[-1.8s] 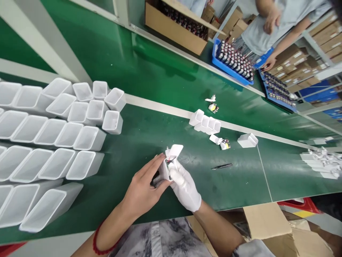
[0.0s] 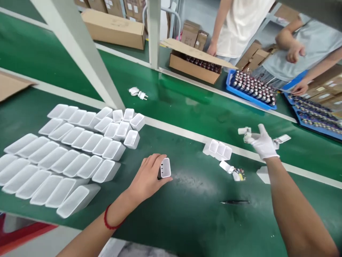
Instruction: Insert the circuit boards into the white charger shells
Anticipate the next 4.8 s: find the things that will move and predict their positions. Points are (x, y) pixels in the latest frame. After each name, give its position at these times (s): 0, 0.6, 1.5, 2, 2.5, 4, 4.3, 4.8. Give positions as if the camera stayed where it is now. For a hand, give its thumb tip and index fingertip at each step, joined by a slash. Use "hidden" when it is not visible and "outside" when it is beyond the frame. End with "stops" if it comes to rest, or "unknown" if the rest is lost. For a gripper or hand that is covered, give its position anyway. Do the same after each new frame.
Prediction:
white charger shell: (165, 168) (154, 183) (153, 184) (153, 184) (153, 184) (153, 191) (157, 196) (161, 197)
circuit board with white plug cap: hidden (155, 178) (152, 177) (149, 175) (153, 175) (157, 178) (158, 185) (164, 185)
left hand: (168, 175)/(168, 157) (156, 191)/(156, 173) (155, 190)/(156, 173) (154, 190)/(156, 173) (155, 191)/(155, 173) (158, 195)/(156, 177) (158, 196)/(158, 180) (162, 195)/(163, 180)

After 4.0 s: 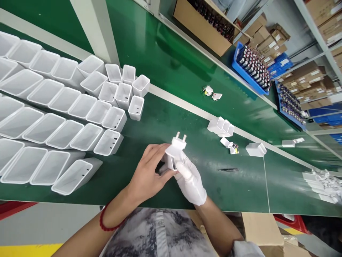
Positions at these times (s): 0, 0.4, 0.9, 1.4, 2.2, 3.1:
white charger shell: (172, 162) (177, 167) (183, 167) (203, 158) (186, 154) (233, 105)
circuit board with white plug cap: (176, 150) (177, 157) (185, 157) (212, 142) (197, 146) (236, 97)
left hand: (175, 166)/(175, 149) (176, 167)/(179, 152) (179, 166)/(184, 151) (203, 168)/(206, 143) (179, 159)/(178, 144) (205, 136)/(211, 123)
right hand: (176, 160)/(167, 149) (177, 163)/(172, 146) (183, 163)/(176, 149) (206, 148)/(192, 145) (187, 151)/(189, 143) (242, 98)/(244, 95)

